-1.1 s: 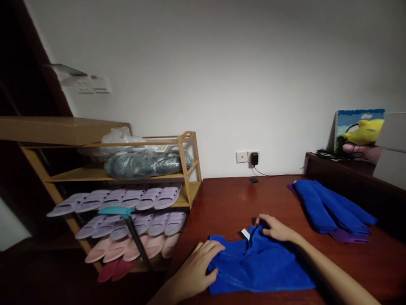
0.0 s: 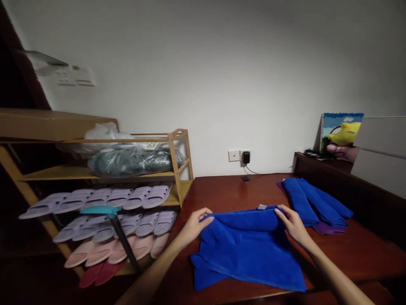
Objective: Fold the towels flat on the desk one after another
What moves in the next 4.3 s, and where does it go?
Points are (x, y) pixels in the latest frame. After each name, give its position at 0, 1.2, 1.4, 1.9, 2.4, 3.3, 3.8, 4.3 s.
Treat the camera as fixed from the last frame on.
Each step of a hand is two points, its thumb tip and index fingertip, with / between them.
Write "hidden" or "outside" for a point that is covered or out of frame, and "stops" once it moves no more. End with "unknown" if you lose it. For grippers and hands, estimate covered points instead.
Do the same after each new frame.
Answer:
blue towel: (246, 250) (248, 236) (249, 236) (245, 235) (264, 244) (263, 245) (261, 242) (259, 241)
left hand: (214, 216)/(213, 218) (234, 234)/(225, 216) (235, 232)/(230, 213) (237, 215)/(231, 207) (245, 212)/(243, 201) (237, 226)/(237, 210) (237, 215)/(236, 204) (243, 297)/(252, 277)
right hand: (276, 210)/(272, 211) (283, 207)/(281, 199) (301, 211)/(295, 204) (279, 210)/(275, 208) (305, 243)/(309, 246) (271, 213)/(269, 202) (271, 217)/(269, 204) (319, 296)/(302, 274)

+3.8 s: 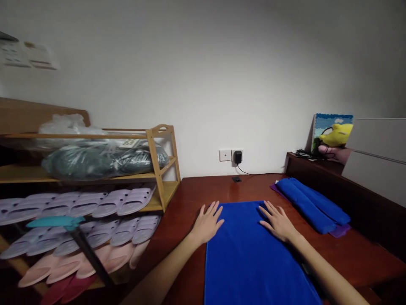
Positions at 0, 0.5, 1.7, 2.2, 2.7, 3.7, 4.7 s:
blue towel: (251, 254) (249, 254) (271, 255) (257, 249) (248, 251) (241, 257) (236, 261)
left hand: (225, 223)/(225, 210) outside/(240, 302) (244, 223)/(243, 234) (182, 226)/(181, 233) (218, 216)/(221, 206) (170, 255)/(168, 235) (179, 235)/(177, 220)
right hand: (262, 225)/(260, 209) outside/(294, 291) (282, 205)/(276, 205) (219, 200)/(218, 189) (277, 253)/(284, 233) (298, 217)/(296, 206) (288, 217)/(287, 207)

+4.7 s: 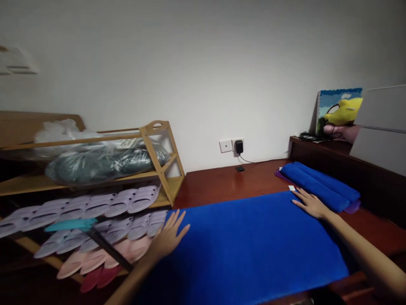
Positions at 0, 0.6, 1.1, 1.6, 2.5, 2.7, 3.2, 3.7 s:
left hand: (187, 226)/(184, 212) (183, 230)/(181, 216) (176, 266)/(178, 239) (197, 282)/(203, 249) (227, 228)/(228, 212) (215, 218)/(216, 204) (187, 218)/(186, 206) (183, 218)/(177, 208)
right hand: (293, 200)/(291, 190) (299, 211)/(296, 197) (321, 237)/(314, 214) (300, 236)/(293, 212) (278, 304)/(256, 257) (287, 225)/(276, 208) (298, 185)/(296, 184) (294, 194)/(291, 188)

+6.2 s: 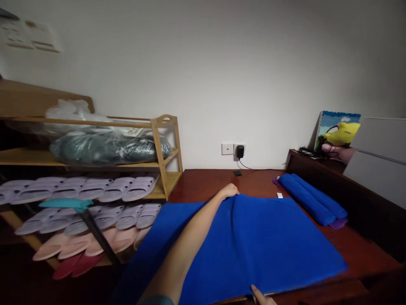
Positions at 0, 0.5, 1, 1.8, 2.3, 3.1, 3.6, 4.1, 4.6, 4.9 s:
blue towel: (236, 244) (235, 246) (233, 251) (231, 225) (226, 260) hidden (220, 257) (216, 238) (217, 247) (215, 252)
left hand: (242, 192)/(240, 191) (225, 179)/(226, 178) (205, 177)/(209, 172) (188, 155)/(192, 157) (156, 144)/(162, 148) (152, 194)/(145, 210) (190, 200)/(188, 209) (200, 216)/(200, 204) (204, 210)/(200, 200) (208, 221)/(202, 207)

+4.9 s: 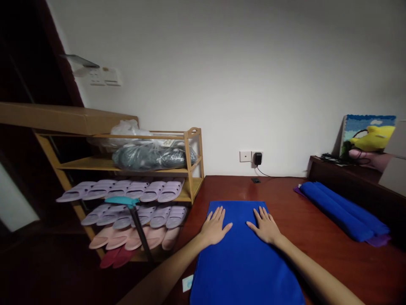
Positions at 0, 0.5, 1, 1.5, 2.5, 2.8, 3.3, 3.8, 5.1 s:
blue towel: (242, 251) (239, 240) (235, 226) (226, 201) (225, 191) (228, 191) (232, 192) stops
blue towel: (335, 211) (335, 211) (335, 211) (335, 211) (335, 211) (335, 211) (331, 202) (322, 217) (288, 270)
left hand: (232, 223)/(225, 210) (230, 235)/(224, 217) (226, 234)/(222, 217) (221, 212)/(217, 201) (216, 200)/(213, 192) (218, 203)/(214, 194) (217, 200)/(217, 195) (244, 226)/(249, 227) (267, 264)/(277, 245)
right hand: (248, 221)/(255, 209) (248, 234)/(254, 217) (244, 233)/(250, 217) (235, 211)/(241, 201) (231, 200)/(236, 192) (247, 204)/(248, 195) (340, 216)/(342, 215) (318, 229)/(311, 223) (307, 267)/(299, 245)

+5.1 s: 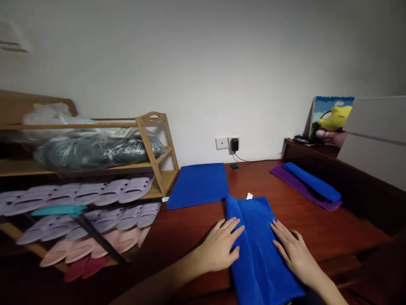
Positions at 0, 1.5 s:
left hand: (238, 249)/(248, 229) (251, 250)/(251, 225)
right hand: (275, 243)/(270, 224) (289, 240)/(283, 220)

